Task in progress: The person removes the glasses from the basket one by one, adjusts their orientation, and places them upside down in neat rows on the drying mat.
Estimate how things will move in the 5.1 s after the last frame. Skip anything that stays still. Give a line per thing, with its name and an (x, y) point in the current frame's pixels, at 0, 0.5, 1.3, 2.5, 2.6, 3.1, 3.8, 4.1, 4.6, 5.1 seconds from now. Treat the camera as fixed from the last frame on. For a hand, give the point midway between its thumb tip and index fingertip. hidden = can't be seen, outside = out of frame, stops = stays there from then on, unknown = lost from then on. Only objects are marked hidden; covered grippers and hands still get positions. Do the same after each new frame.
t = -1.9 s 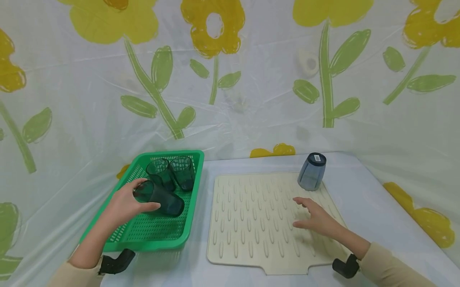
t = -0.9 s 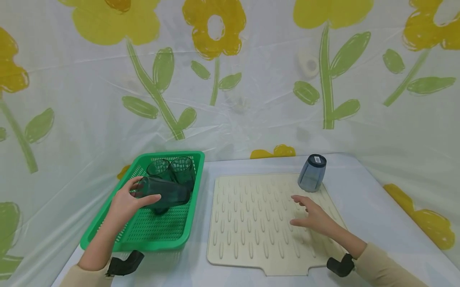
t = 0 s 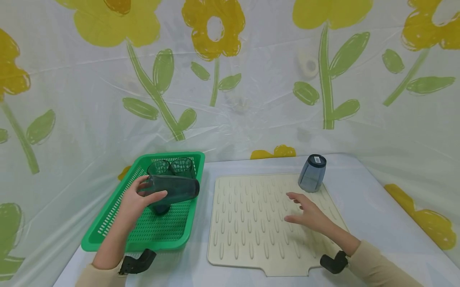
translucent blue-gray glass: (170, 189) (178, 187) (192, 186) (203, 187) (203, 187) (210, 188) (220, 189) (226, 190) (236, 189) (243, 189)
left hand: (153, 181) (159, 180) (174, 179) (184, 180) (184, 181) (191, 182) (202, 183) (208, 184) (217, 184) (224, 184)
right hand: (285, 206) (281, 204) (274, 200) (264, 197) (264, 197) (260, 195) (258, 195) (257, 194) stops

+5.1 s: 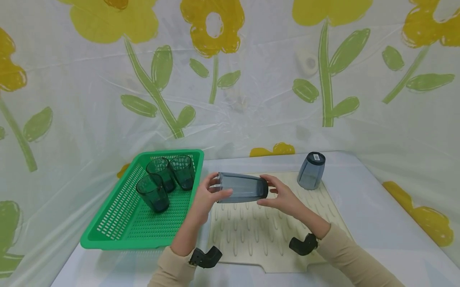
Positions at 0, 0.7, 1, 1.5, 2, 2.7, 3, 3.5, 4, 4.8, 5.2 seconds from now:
translucent blue-gray glass: (242, 187) (247, 189) (248, 188) (250, 188) (252, 187) (258, 180) (263, 177) (267, 174) (272, 171) (276, 169) (278, 169)
left hand: (223, 182) (226, 183) (227, 182) (229, 183) (231, 185) (223, 182) (214, 183) (196, 182) (179, 183) (155, 181) (150, 181)
right hand: (258, 189) (260, 188) (262, 186) (263, 185) (265, 182) (269, 171) (272, 165) (273, 163) (274, 159) stops

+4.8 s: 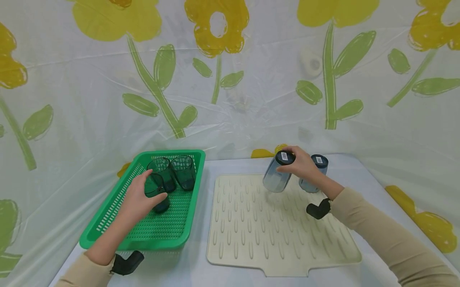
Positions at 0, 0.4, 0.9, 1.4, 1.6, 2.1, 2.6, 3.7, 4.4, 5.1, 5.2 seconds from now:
right hand: (279, 160) (280, 160) (281, 161) (282, 163) (282, 163) (282, 166) (281, 167) (290, 170) (294, 178) (293, 182) (292, 182)

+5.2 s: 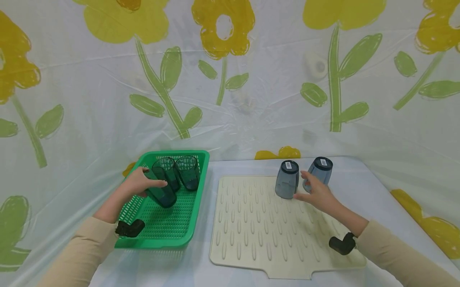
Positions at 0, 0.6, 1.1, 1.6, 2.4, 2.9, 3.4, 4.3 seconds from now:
translucent blue-gray glass: (160, 189) (162, 180) (167, 174) (177, 171) (201, 176) (209, 177) (222, 179) (237, 181)
left hand: (155, 176) (156, 169) (161, 162) (168, 160) (191, 165) (199, 167) (210, 168) (221, 170)
right hand: (296, 184) (295, 187) (291, 189) (290, 188) (287, 187) (283, 186) (278, 187) (269, 190)

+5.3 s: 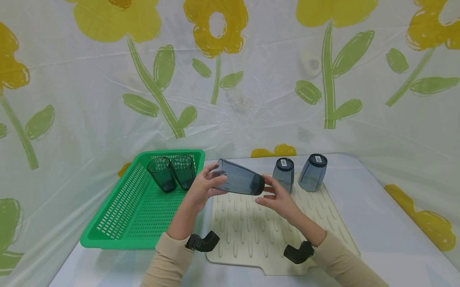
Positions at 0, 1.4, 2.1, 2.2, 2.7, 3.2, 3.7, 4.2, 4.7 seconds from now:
translucent blue-gray glass: (239, 179) (249, 181) (247, 179) (246, 177) (246, 172) stops
left hand: (220, 171) (230, 177) (227, 181) (225, 181) (214, 182) (194, 175) (181, 177) (174, 179) (170, 175)
right hand: (257, 188) (264, 183) (264, 172) (262, 169) (260, 161) (257, 158) (254, 156) (250, 157) (247, 158)

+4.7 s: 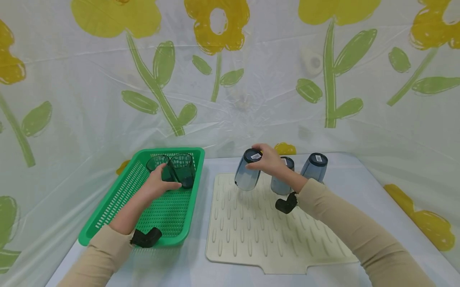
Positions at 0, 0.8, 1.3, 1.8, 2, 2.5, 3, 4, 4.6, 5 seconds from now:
translucent blue-gray glass: (249, 169) (248, 173) (246, 175) (244, 176) stops
left hand: (170, 174) (161, 171) stops
right hand: (248, 157) (245, 160) (243, 163) (240, 166) (239, 166) (240, 165) (242, 167) (248, 177) (252, 186) (252, 196)

